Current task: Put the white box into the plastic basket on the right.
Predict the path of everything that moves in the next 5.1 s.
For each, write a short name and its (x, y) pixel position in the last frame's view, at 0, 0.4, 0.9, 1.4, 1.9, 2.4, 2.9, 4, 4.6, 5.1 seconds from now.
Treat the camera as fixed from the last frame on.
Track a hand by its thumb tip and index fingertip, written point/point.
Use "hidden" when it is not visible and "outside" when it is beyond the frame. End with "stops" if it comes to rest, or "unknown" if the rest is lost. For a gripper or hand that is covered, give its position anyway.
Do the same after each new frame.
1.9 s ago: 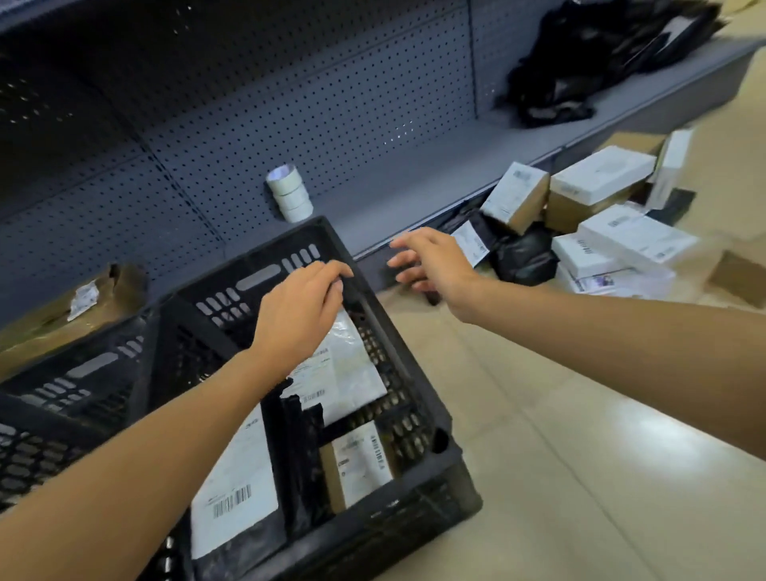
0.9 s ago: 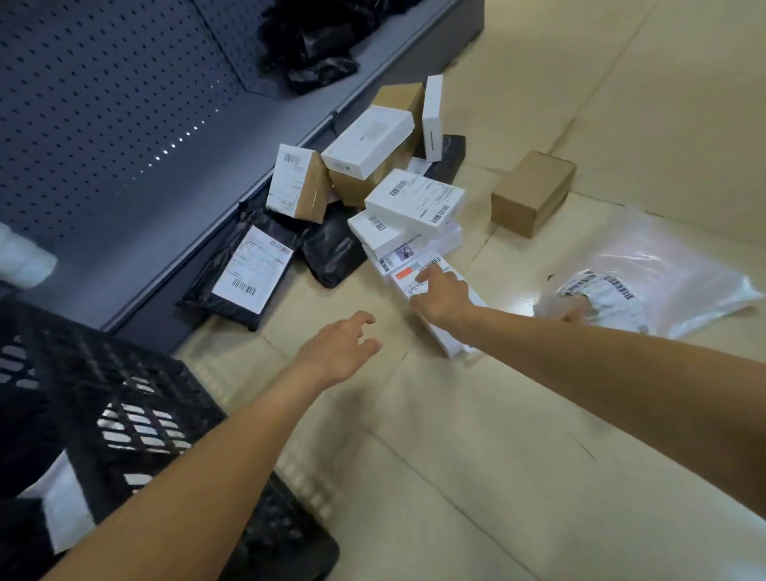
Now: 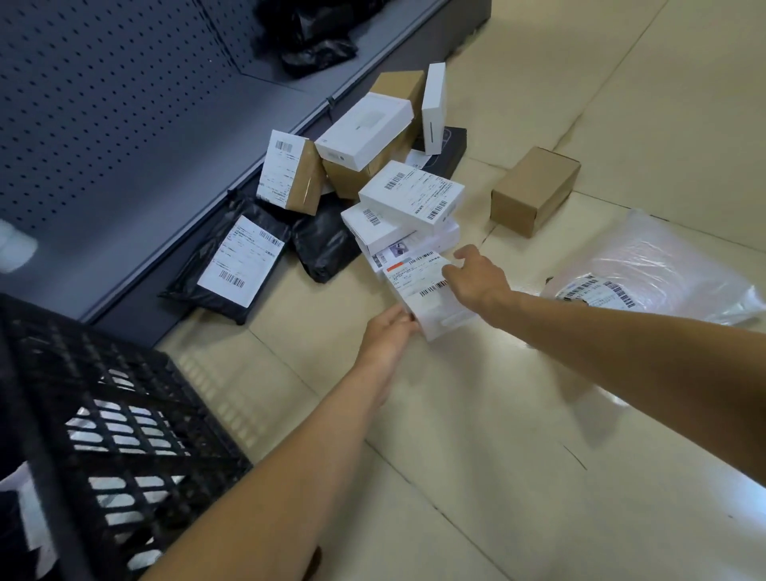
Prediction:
white box with orange-marked label: (430, 291) (347, 265) outside outside outside outside outside stops
left hand: (420, 329)/(427, 309) (333, 295)/(334, 286) outside outside outside outside outside/(45, 565) outside (76, 337)/(61, 285) (278, 225)/(274, 240)
right hand: (448, 267)/(456, 256) (368, 236)/(376, 213) (76, 213)/(67, 194) outside outside outside (108, 533)/(97, 498) outside (222, 300)/(215, 249) (355, 249)/(377, 220)

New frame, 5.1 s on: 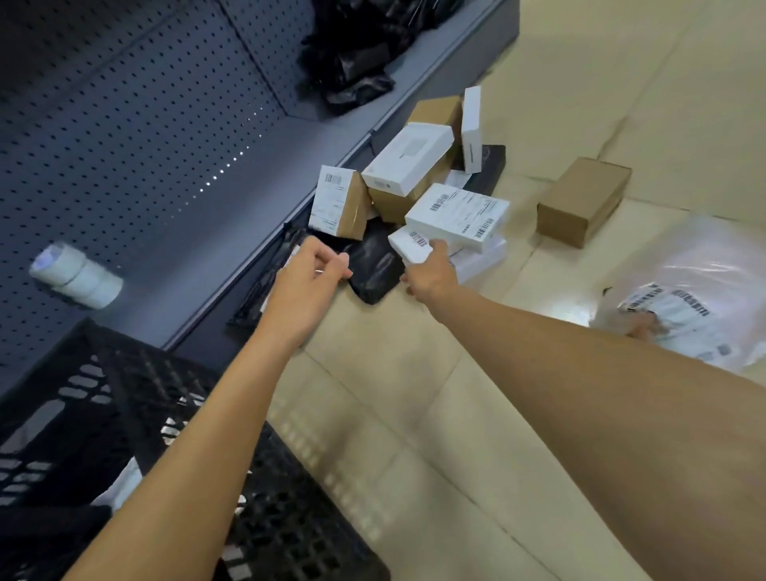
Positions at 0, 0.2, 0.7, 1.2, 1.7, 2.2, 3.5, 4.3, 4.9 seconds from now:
wide white box with shipping label: (457, 214) (457, 214) (457, 215) (450, 220) (424, 215) (189, 255) outside outside outside
left hand: (344, 254)/(342, 269) (376, 243)/(382, 262) (399, 250)/(399, 287) (384, 258)/(387, 299) (277, 308)/(294, 333) (48, 438)/(85, 424) outside outside outside
right hand: (409, 270)/(427, 241) (468, 249)/(489, 239) (480, 220)/(484, 233) (472, 233)/(479, 233) (432, 246)/(443, 240) (256, 271)/(237, 257) outside (152, 559)/(152, 554) outside/(134, 578)

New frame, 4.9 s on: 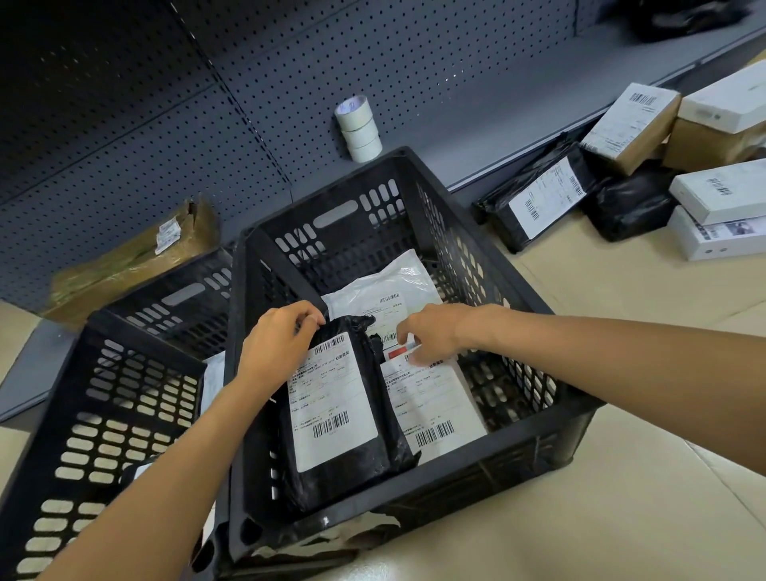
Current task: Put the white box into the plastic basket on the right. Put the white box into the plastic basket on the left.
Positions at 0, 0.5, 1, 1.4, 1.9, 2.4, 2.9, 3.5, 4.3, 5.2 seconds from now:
narrow white box with shipping label: (724, 192) (724, 192) (724, 192) (724, 192) (724, 192) (751, 183) (753, 183) (736, 187) (627, 160) (433, 138)
left hand: (311, 313)/(324, 324) (412, 237)/(425, 245) (542, 206)/(551, 207) (591, 198)/(597, 198) (612, 249)/(620, 248) (615, 237)/(624, 232) (617, 237)/(628, 231) (613, 233)/(626, 229) (566, 198)/(567, 205) (361, 165)/(387, 187)
right hand: (409, 356)/(399, 338) (504, 185)/(483, 191) (673, 216)/(657, 216) (702, 245)/(713, 223) (715, 265)/(722, 230) (681, 229)/(718, 181) (681, 228)/(712, 176) (690, 212)/(706, 196) (642, 189)/(638, 169) (476, 161)/(449, 137)

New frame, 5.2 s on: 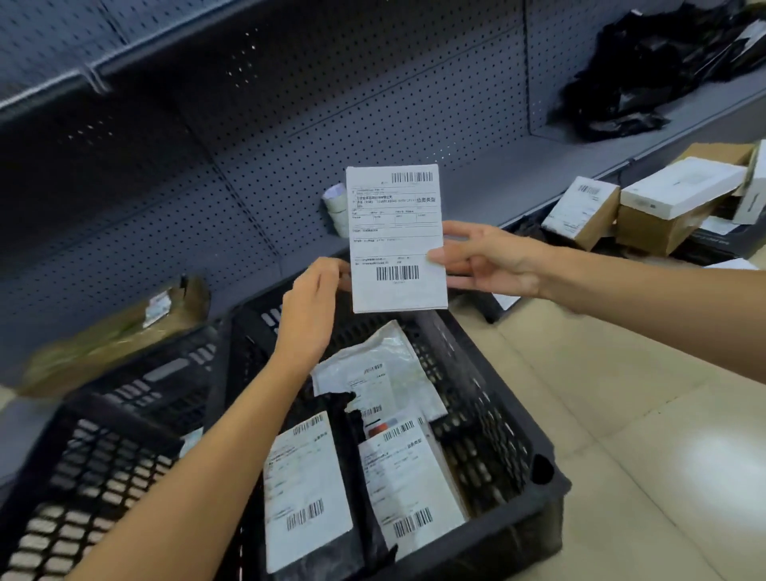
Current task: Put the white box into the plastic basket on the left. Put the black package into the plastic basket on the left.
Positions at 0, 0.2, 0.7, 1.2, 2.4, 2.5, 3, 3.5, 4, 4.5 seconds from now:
narrow white box with shipping label: (396, 238) (326, 260) (127, 363) (109, 480) outside outside outside hidden hidden hidden
left hand: (334, 261)/(358, 279) (272, 270)/(298, 273) (83, 391)/(122, 381) (70, 498)/(103, 498) (150, 543)/(142, 565) (149, 496)/(149, 511) (223, 357)/(237, 360) (374, 270)/(381, 283) (487, 247)/(486, 274) (488, 307)/(505, 317)
right hand: (434, 259)/(412, 235) (365, 280)/(348, 254) (220, 343)/(221, 344) (155, 445)/(153, 446) (185, 429)/(180, 434) (199, 418)/(193, 424) (301, 328)/(293, 335) (457, 250)/(450, 252) (549, 258)/(541, 261) (582, 287)/(575, 288)

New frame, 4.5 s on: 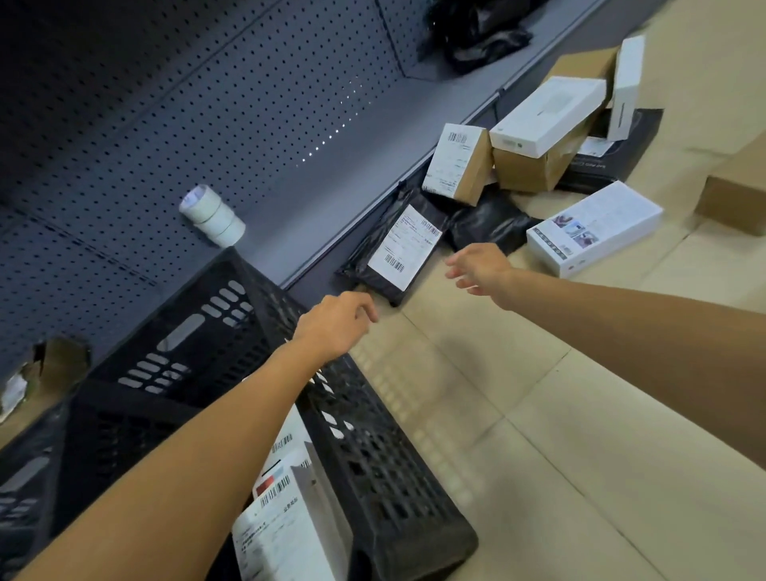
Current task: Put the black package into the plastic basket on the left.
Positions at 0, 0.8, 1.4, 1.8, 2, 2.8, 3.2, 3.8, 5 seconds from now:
black package with white label: (401, 246) (401, 246) (401, 246) (393, 240) (392, 244) (395, 263) (393, 266) (336, 208) outside
left hand: (355, 315)/(376, 321) (365, 315)/(374, 324) (370, 316)/(377, 322) (368, 313)/(376, 319) (368, 308)/(374, 313) (364, 309)/(369, 314) (353, 281)/(365, 275) (285, 235)/(270, 211) outside
right hand: (457, 261)/(449, 265) (409, 286)/(415, 283) (394, 274)/(392, 277) (399, 260)/(401, 267) (391, 252)/(405, 266) (390, 275)/(421, 271) (398, 285)/(411, 268) (361, 238)/(376, 206) (98, 362)/(109, 394)

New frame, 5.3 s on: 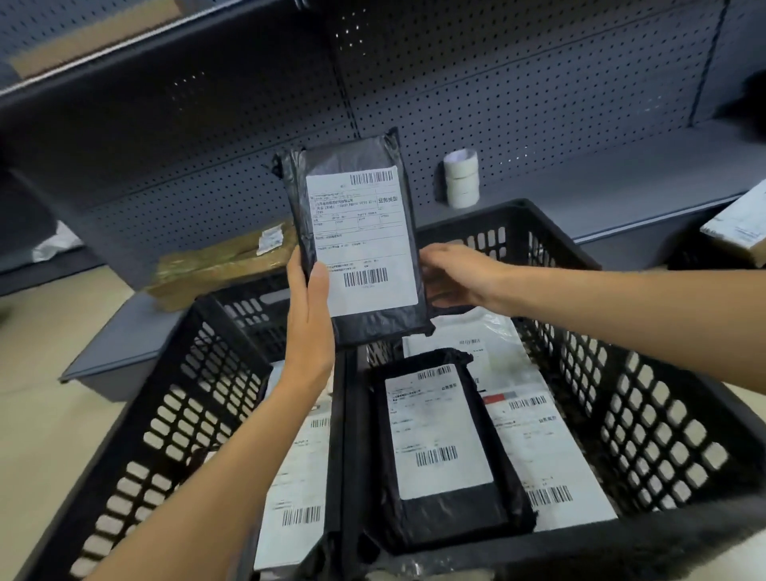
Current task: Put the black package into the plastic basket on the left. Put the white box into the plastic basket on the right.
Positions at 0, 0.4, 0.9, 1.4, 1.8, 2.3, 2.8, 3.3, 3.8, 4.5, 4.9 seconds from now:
black package with white label: (358, 240) (259, 285) (218, 350) (223, 359) (238, 374) (248, 385) (255, 396) (259, 396) (257, 411) hidden hidden
left hand: (319, 260)/(293, 241) (225, 306)/(218, 285) (185, 363)/(184, 348) (197, 367)/(202, 354) (215, 378)/(223, 369) (235, 391)/(238, 382) (243, 418)/(265, 395) (251, 409)/(260, 390) (258, 362)/(270, 356) (389, 262)/(404, 257) (565, 229)/(555, 248)
right hand: (416, 255)/(407, 268) (331, 300)/(324, 300) (280, 356)/(269, 348) (289, 377)/(275, 351) (294, 394)/(283, 381) (289, 410)/(284, 388) (274, 413)/(281, 405) (288, 404)/(291, 396) (275, 385)/(262, 391) (461, 317)/(437, 327) (614, 265)/(581, 271)

